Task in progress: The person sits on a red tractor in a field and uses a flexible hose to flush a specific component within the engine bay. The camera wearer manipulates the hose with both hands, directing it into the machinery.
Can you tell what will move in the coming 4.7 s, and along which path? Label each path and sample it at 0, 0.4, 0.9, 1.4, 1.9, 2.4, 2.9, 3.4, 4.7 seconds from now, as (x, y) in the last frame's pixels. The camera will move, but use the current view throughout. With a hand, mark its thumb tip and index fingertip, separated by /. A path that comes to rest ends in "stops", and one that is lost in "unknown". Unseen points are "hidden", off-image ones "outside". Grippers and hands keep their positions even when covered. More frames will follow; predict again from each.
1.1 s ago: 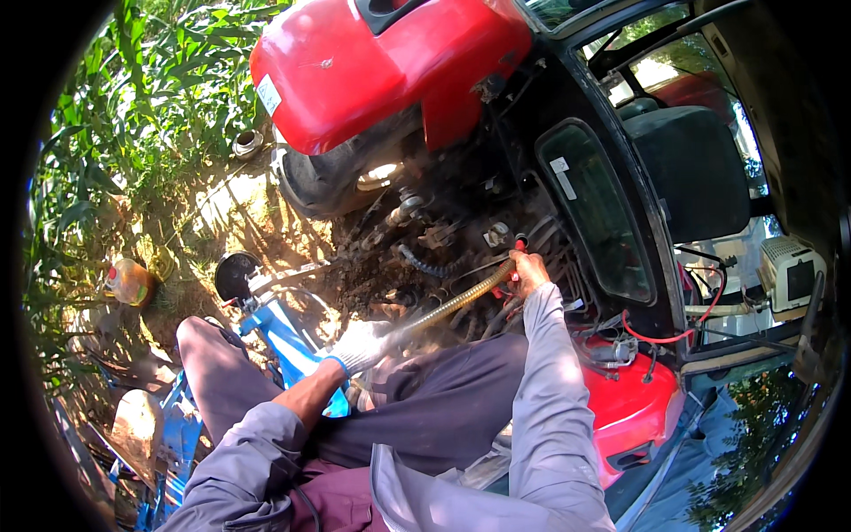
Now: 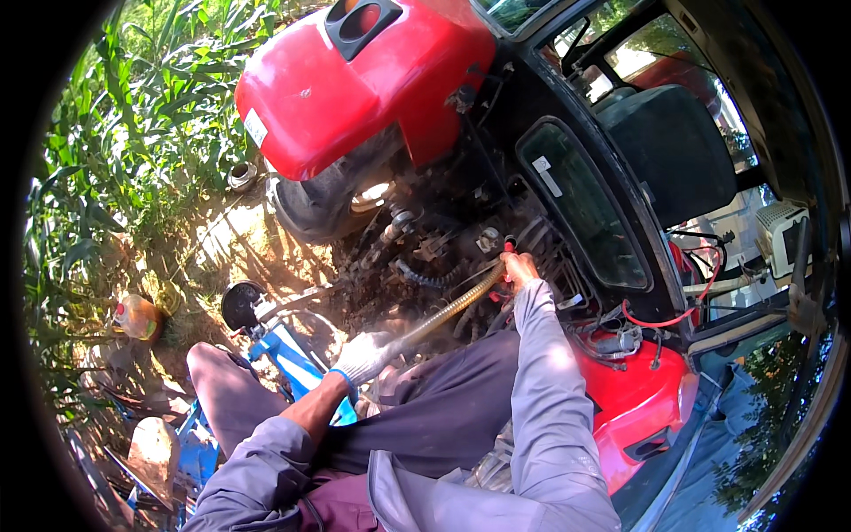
ribbed translucent yellowish hose with red tie: (428, 326) (431, 327) (428, 329) (428, 328) (429, 328) (423, 315) (353, 314) (231, 300) (115, 270)
left hand: (405, 343)/(392, 347) (406, 344)/(396, 349) (406, 346)/(395, 348) (407, 346)/(395, 348) (404, 346)/(393, 348) (385, 348)/(378, 343) (323, 371)/(316, 370) (235, 356)/(254, 364) (126, 289)/(140, 294)
right hand: (501, 253)/(501, 260) (502, 252)/(503, 261) (505, 256)/(506, 264) (504, 255)/(506, 263) (505, 257)/(506, 266) (497, 226)/(497, 238) (436, 210)/(425, 224) (346, 195)/(349, 208) (269, 165)/(269, 151)

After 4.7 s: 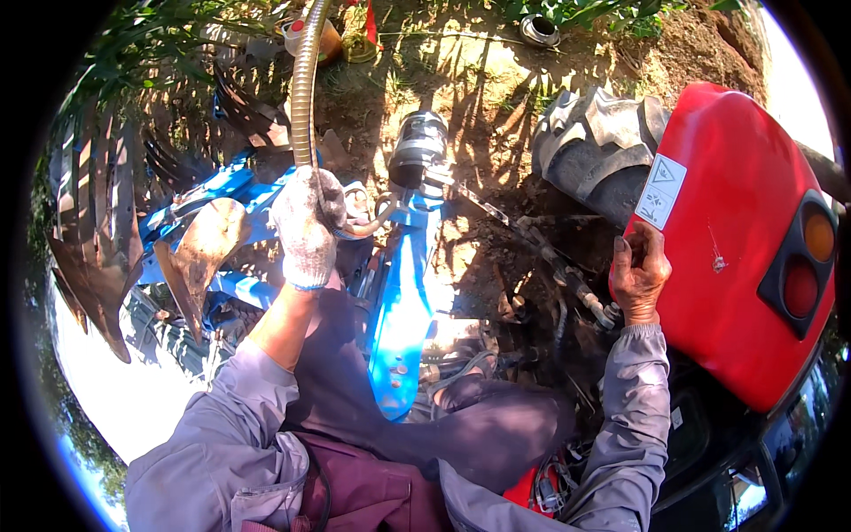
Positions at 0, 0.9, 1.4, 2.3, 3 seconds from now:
ribbed translucent yellowish hose with red tie: (302, 113) (277, 79) (275, 74) (298, 62) (289, 32)
left hand: (305, 173)/(326, 188) (287, 108)/(310, 112) (287, 110)/(308, 116) (304, 88)/(328, 96) (294, 58)/(309, 70)
right hand: (620, 237)/(637, 226) (612, 256)/(631, 241) (609, 260)/(629, 242) (595, 253)/(610, 236) (562, 91)/(559, 94)

